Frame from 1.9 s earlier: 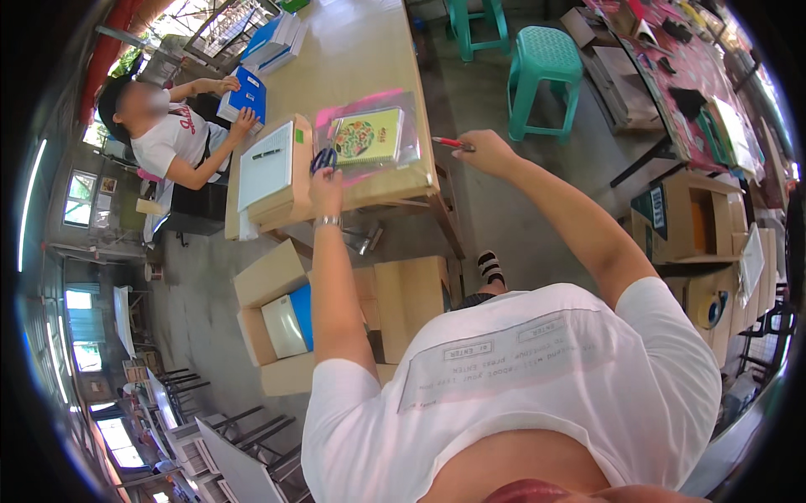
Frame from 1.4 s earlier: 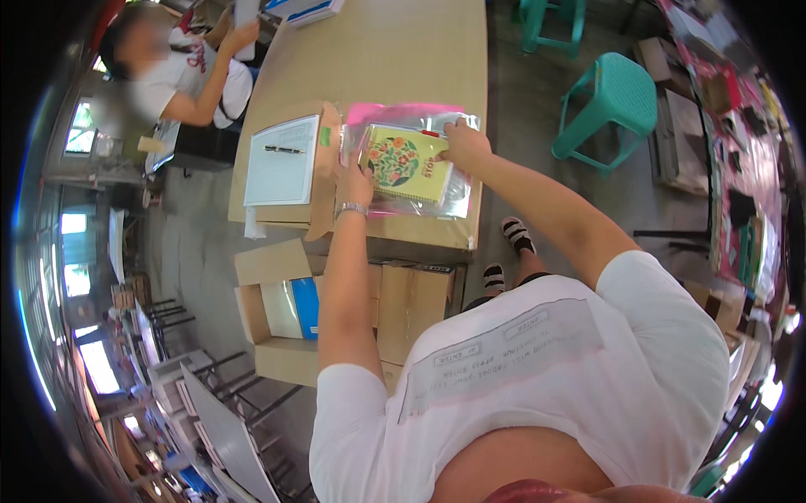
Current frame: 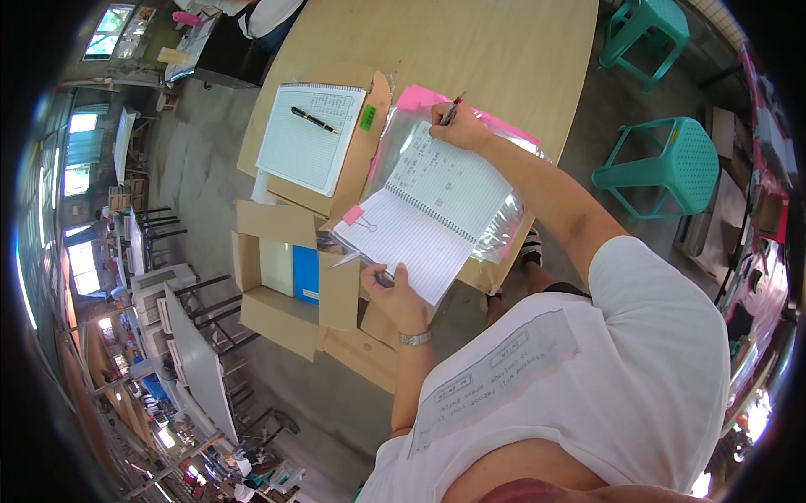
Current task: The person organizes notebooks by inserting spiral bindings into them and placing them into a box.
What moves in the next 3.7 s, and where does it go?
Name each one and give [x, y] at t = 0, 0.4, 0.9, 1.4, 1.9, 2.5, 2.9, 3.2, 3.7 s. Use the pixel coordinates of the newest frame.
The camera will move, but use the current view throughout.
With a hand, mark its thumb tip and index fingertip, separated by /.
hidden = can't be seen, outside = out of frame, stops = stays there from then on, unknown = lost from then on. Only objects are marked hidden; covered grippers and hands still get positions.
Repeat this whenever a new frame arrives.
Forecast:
red pen: [451, 111] [449, 108] [582, 115] [667, 294] [662, 332] [693, 330] [712, 347] hidden hidden
blue-handled scissors: [361, 259] [365, 260] [418, 160] [464, 167] [423, 150] hidden hidden hidden hidden
yellow-green floral notebook: [426, 214] [428, 213] [462, 178] [462, 178] [462, 178] hidden hidden hidden hidden
left hand: [401, 266]/[384, 267] [399, 264]/[385, 263] [436, 189]/[439, 180] [459, 187]/[450, 143] [418, 164]/[418, 132] unknown
right hand: [431, 133]/[441, 129] [431, 130]/[439, 128] [553, 108]/[550, 113] [657, 279]/[655, 278] [661, 318]/[656, 321] [700, 330]/[698, 331] [715, 354]/[710, 352] [702, 347]/[703, 353] [702, 355]/[704, 362]

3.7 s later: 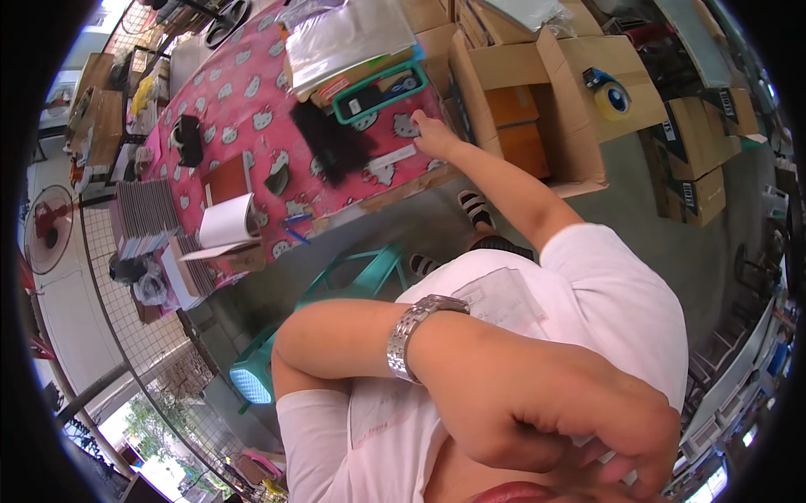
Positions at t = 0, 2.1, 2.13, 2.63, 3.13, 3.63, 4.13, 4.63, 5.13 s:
green plastic stool: [356, 278] [320, 313] [319, 310] [302, 294] [282, 272] hidden hidden hidden hidden
left hand: [561, 450]/[635, 488] [332, 294]/[323, 290] [330, 293]/[322, 289] [279, 283]/[277, 282] [248, 284]/[250, 281] [192, 279]/[185, 284] [218, 251]/[192, 241] [216, 246]/[205, 232] [185, 233]/[202, 217]
right hand: [412, 138]/[411, 120] [336, 148]/[331, 145] [334, 148]/[329, 144] [329, 145]/[328, 132] [321, 121]/[317, 109] [262, 184]/[255, 176] [255, 234]/[265, 229] [251, 257]/[238, 228] [241, 273]/[239, 255]

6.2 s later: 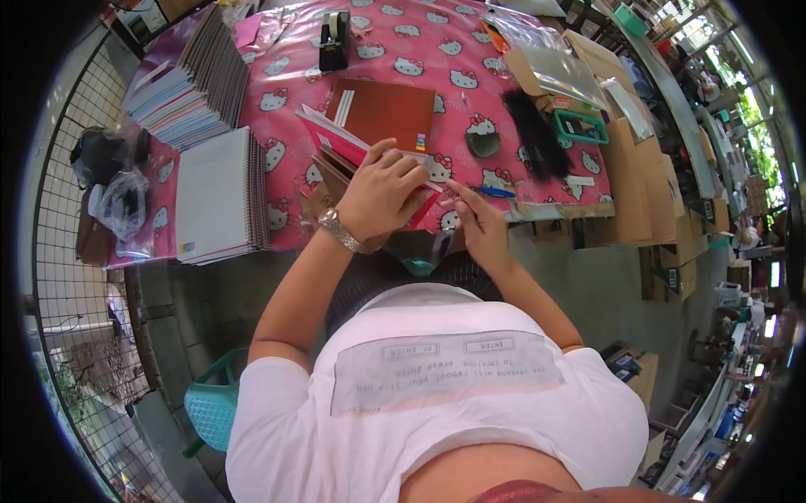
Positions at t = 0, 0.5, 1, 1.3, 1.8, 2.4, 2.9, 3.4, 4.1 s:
pink notebook: [365, 157] [363, 154] [360, 156] [362, 154] [356, 157] [363, 165] [368, 166] [367, 165] [380, 182]
black spiral coil: [471, 214] [467, 209] [465, 205] [466, 209] [452, 201] [447, 210] [449, 207] [436, 202] [405, 187]
dark green rubber piece: [482, 143] [482, 143] [482, 143] [482, 143] [482, 143] [457, 192] [445, 183] [445, 188] [406, 159]
left hand: [427, 199]/[422, 181] [437, 203]/[425, 186] [434, 201]/[421, 186] [435, 198]/[423, 184] [421, 207]/[429, 193] [410, 210]/[397, 186] [412, 210]/[405, 183] [411, 207]/[405, 180] [378, 187]/[363, 154]
right hand: [459, 207]/[453, 180] [458, 206]/[452, 188] [458, 205]/[452, 187] [459, 204]/[452, 187] [452, 208]/[440, 179] [474, 192]/[439, 174] [463, 211]/[434, 188] [477, 199]/[440, 179] [418, 175]/[397, 155]

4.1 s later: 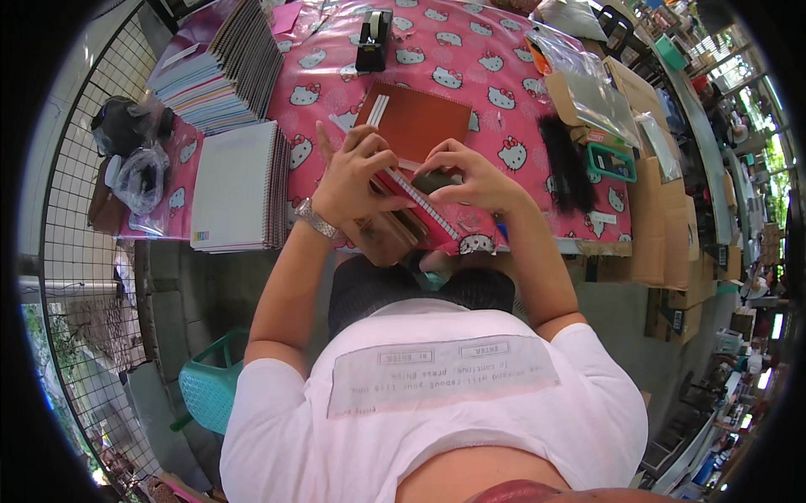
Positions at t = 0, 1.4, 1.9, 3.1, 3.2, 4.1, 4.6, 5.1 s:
pink notebook: [405, 199] [418, 191] [431, 208] [439, 219] [436, 218] [452, 216] [446, 214] [445, 212]
black spiral coil: [431, 213] hidden [455, 222] [452, 223] [445, 222] [464, 214] [461, 211] [456, 205]
dark green rubber piece: [436, 182] [455, 199] [463, 197] [416, 165] [405, 156] [412, 145] [425, 122] [463, 132]
left hand: [403, 205]/[392, 169] [407, 188]/[359, 127] [425, 213]/[414, 177] [387, 183]/[383, 156] [386, 182]/[383, 156] [398, 173]/[396, 148] [389, 172]/[383, 149] [388, 167]/[383, 147]
right hand: [446, 202]/[427, 177] [465, 204]/[433, 193] [467, 219]/[442, 188] [425, 180]/[395, 157] [438, 180]/[400, 156] [434, 159]/[419, 150] [433, 148]/[428, 136] [462, 155]/[463, 142]

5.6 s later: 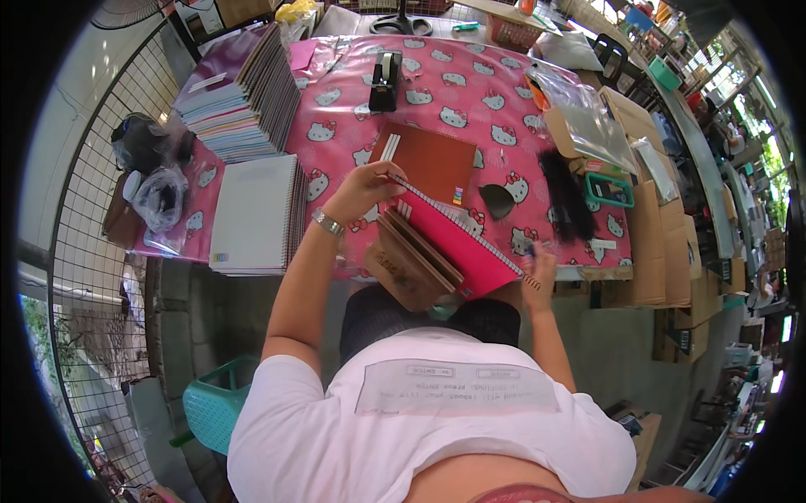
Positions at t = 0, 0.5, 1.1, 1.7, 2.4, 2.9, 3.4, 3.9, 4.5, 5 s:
pink notebook: [458, 241] [479, 233] [478, 234] [467, 228] [251, 208] stops
brown notebook: [426, 163] [426, 163] [426, 163] [426, 163] [426, 163] [421, 165] [413, 158] [478, 237] [450, 219] [451, 218]
black spiral coil: [470, 230] [478, 209] [477, 209] [467, 207] hidden hidden hidden hidden hidden hidden
blue-handled pliers: [531, 249] [421, 220] [419, 225] [405, 235] [510, 247] stops
left hand: [403, 189]/[405, 180] [400, 191]/[406, 178] [397, 191]/[403, 180] [390, 186]/[391, 177] [203, 239]/[200, 237] [209, 246]/[204, 243] [255, 176]/[244, 164] [459, 246]/[466, 238] [484, 271]/[473, 251] [481, 276]/[485, 254]
right hand: [528, 261]/[539, 243] [404, 233]/[423, 199] [404, 230]/[424, 202] [414, 217]/[404, 207] [473, 181]/[486, 177] [449, 186]/[471, 183] [445, 178]/[461, 171] [473, 277]/[483, 249] [547, 194]/[552, 188] [520, 256]/[516, 239]

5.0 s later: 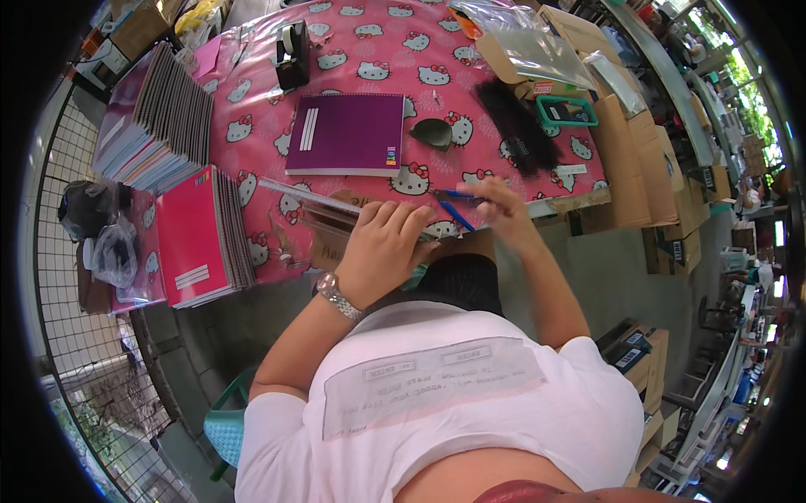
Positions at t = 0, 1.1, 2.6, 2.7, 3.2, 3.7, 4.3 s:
brown notebook: [348, 207] [347, 214] [368, 217] [366, 217] [365, 219] [364, 217] [374, 221]
black spiral coil: [489, 209] [447, 232] [459, 242] [454, 238] [457, 241] [450, 253] [498, 296]
dark green rubber piece: [431, 132] [431, 132] [452, 224] [431, 222] [459, 213] [511, 250] [478, 263]
left hand: [431, 243]/[427, 218] [426, 237]/[422, 221] [409, 240]/[393, 226] [406, 239]/[390, 226] [409, 243]/[398, 227] [416, 244]/[420, 231] [415, 250]/[419, 240]
right hand: [473, 208]/[464, 190] [451, 241]/[438, 218] [460, 236]/[424, 227] [433, 235]/[412, 228] [448, 220]/[418, 212] [530, 242]/[480, 234] [484, 259]/[449, 240]

